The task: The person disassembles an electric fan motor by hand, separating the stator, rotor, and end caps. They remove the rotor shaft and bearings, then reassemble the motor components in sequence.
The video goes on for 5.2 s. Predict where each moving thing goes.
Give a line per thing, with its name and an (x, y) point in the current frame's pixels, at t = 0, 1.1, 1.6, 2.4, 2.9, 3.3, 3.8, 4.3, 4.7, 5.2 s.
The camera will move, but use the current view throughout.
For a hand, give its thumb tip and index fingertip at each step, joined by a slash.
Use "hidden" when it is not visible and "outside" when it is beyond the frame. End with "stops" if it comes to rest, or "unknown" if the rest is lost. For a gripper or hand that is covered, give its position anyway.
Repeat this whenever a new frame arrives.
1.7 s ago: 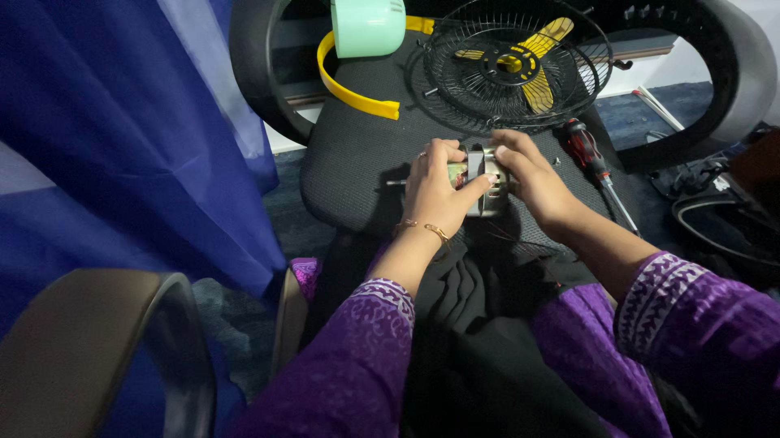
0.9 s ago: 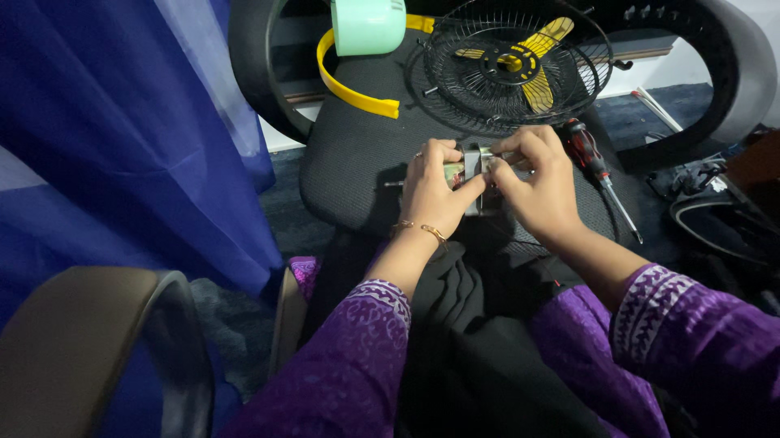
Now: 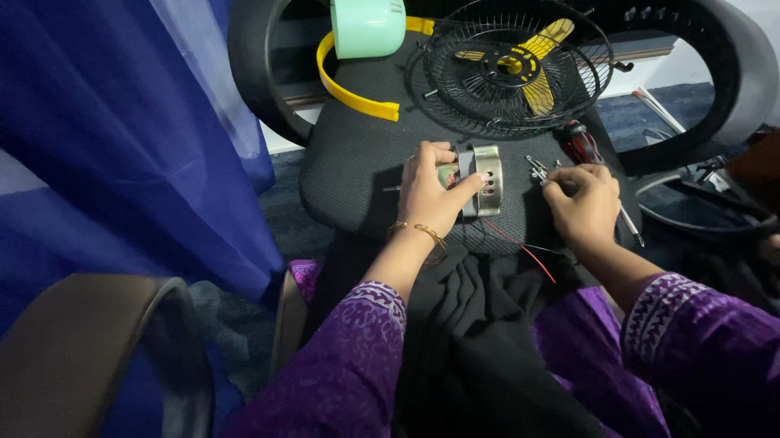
long silver screw: hidden (484, 158) (491, 151) (485, 151) (473, 130) (488, 149) (548, 159) (555, 177) hidden hidden
left hand: (482, 180)/(449, 159) (482, 182)/(443, 152) (449, 160)/(441, 151) (440, 148)/(437, 149) (457, 130)/(449, 131) (485, 147)/(475, 145) (486, 168)/(475, 145) (486, 173)/(473, 150) stops
right hand: (549, 187)/(552, 181) (488, 163)/(482, 158) (503, 154)/(492, 153) (494, 155)/(485, 155) (493, 154)/(490, 149) (499, 154)/(487, 149) (554, 167)/(555, 159) (568, 170)/(564, 177) (563, 178)/(559, 174) (542, 160)/(529, 152)

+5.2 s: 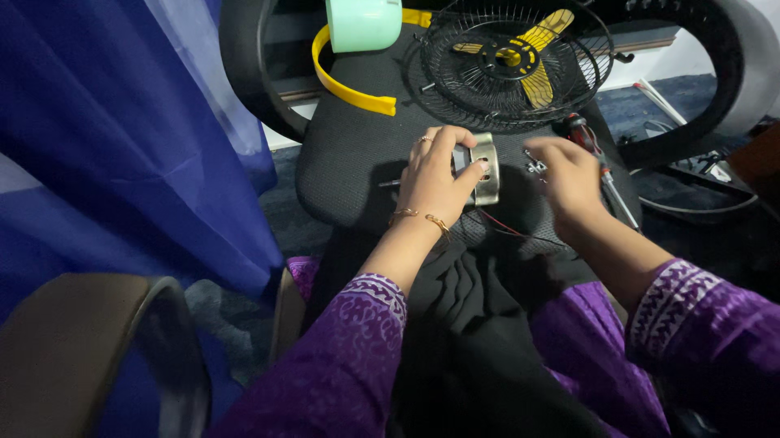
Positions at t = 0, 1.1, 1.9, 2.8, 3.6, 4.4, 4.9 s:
motor stator with copper windings: (462, 163) (456, 166) (455, 167) (455, 167) (465, 173) (476, 178) (480, 180)
metal rear motor end cap: (485, 169) (510, 165) (513, 180) (505, 178) (532, 218) stops
left hand: (483, 166)/(469, 143) (450, 175)/(432, 136) (447, 176)/(428, 139) (446, 177)/(427, 140) (457, 223)/(442, 141) (461, 218)/(443, 126) (460, 220)/(440, 156)
right hand: (541, 152)/(528, 145) (524, 136)/(483, 144) (501, 199)/(520, 157) (489, 204)/(506, 155) (469, 180)/(470, 141) (480, 209)/(474, 146) (485, 211)/(469, 157)

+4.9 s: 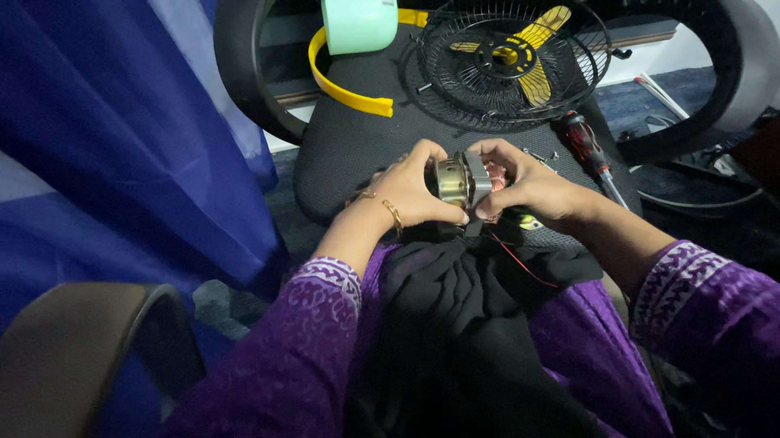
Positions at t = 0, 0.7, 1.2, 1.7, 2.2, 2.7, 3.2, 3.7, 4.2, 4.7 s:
motor stator with copper windings: (480, 181) (486, 182) (479, 185) (487, 175) (485, 163) (487, 169) (482, 173) (481, 169) (475, 164) (490, 162)
metal front end cap with rotor shaft: (450, 181) (454, 180) (449, 187) (457, 179) (445, 177) (452, 179) (451, 176) (445, 171) (431, 175) (447, 166)
left hand: (460, 221)/(440, 159) (463, 218)/(448, 158) (461, 232)/(436, 163) (475, 228)/(448, 156) (459, 176)/(447, 179) (468, 165)/(417, 165) (451, 233)/(446, 140) (454, 206)/(424, 164) (434, 142)/(444, 153) (452, 197)/(409, 119)
right hand: (485, 212)/(469, 159) (491, 213)/(473, 160) (485, 218)/(468, 161) (495, 215)/(469, 162) (495, 208)/(467, 143) (492, 213)/(468, 141) (472, 218)/(465, 148) (478, 212)/(463, 142) (473, 202)/(459, 125) (483, 201)/(477, 129)

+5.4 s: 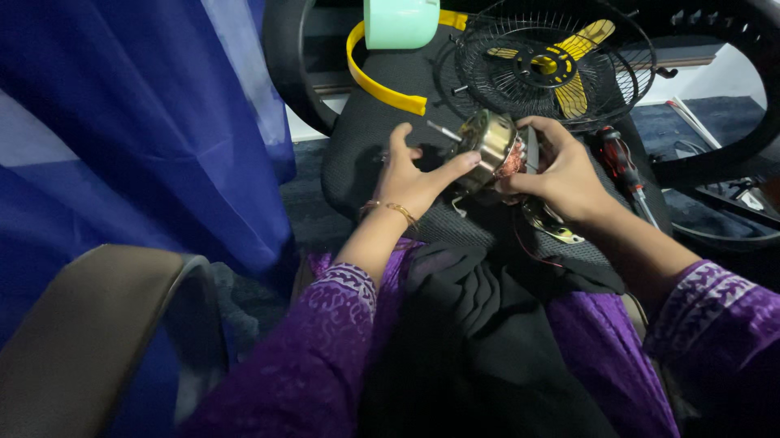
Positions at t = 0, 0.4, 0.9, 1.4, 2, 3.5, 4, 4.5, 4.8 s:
motor stator with copper windings: (524, 156) (514, 171) (509, 188) (503, 181) (492, 177) (488, 177) (502, 173) (483, 175) (472, 175)
metal front end cap with rotor shaft: (485, 147) (478, 155) (485, 161) (477, 159) (466, 156) (468, 154) (488, 136) (494, 144) (491, 154)
left hand: (473, 162)/(402, 124) (504, 191)/(438, 124) (508, 203)/(450, 118) (497, 196)/(439, 136) (481, 175)/(440, 150) (476, 167)/(453, 143) (514, 164)/(473, 111) (505, 157)/(482, 102) (493, 187)/(468, 100)
right hand: (507, 184)/(514, 129) (495, 196)/(508, 142) (521, 178)/(509, 140) (513, 181)/(510, 134) (475, 205)/(506, 143) (469, 195)/(498, 122) (492, 178)/(512, 121) (482, 183)/(527, 103) (479, 183)/(505, 116)

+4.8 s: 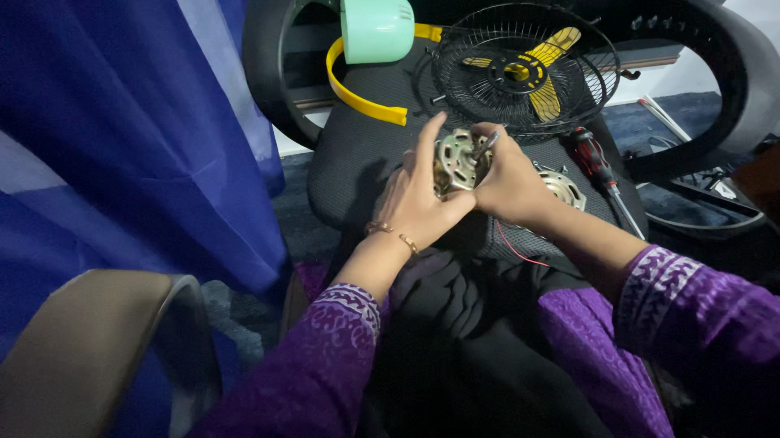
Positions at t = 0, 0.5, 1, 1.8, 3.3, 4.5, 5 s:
motor stator with copper windings: (447, 183) (431, 185) (432, 191) (435, 198) (437, 188) (422, 179) (414, 181)
metal front end cap with rotor shaft: (462, 162) (458, 162) (462, 173) (466, 174) (465, 170) (451, 167) (446, 179)
left hand: (466, 194)/(436, 111) (476, 213)/(431, 153) (464, 219)/(423, 154) (472, 211)/(436, 135) (466, 211)/(439, 141) (427, 204)/(432, 140) (426, 207)/(428, 138)
right hand: (453, 190)/(474, 124) (445, 202)/(485, 139) (448, 225)/(486, 134) (459, 222)/(488, 113) (481, 209)/(466, 124) (444, 195)/(465, 137) (453, 218)/(447, 142)

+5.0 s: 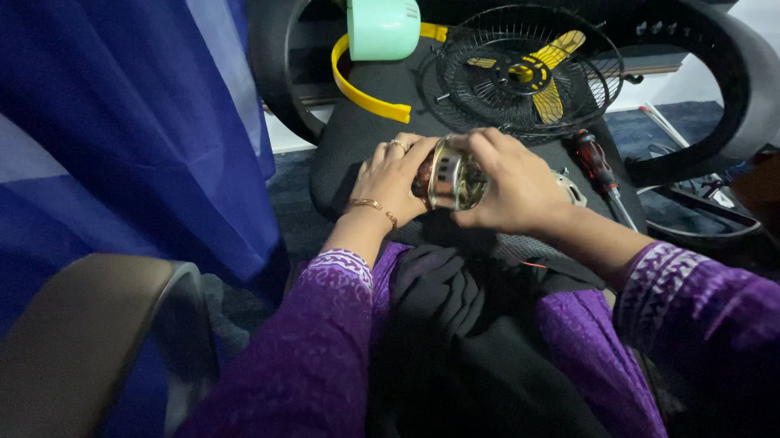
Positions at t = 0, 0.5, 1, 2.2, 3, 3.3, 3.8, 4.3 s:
motor stator with copper windings: (422, 180) (420, 178) (426, 179) (427, 177) (430, 181) (428, 180) (431, 181) (435, 193)
left hand: (434, 206)/(437, 138) (422, 205)/(438, 139) (428, 207)/(441, 142) (429, 207)/(443, 143) (421, 205)/(446, 146) (424, 208)/(444, 145) (431, 206)/(444, 144) (446, 193)/(462, 143)
right hand: (460, 216)/(456, 141) (474, 217)/(445, 162) (466, 146)/(467, 153) (456, 162)/(465, 162) (463, 229)/(464, 149) (475, 225)/(457, 157) (469, 152)/(470, 164) (456, 166)/(462, 167)

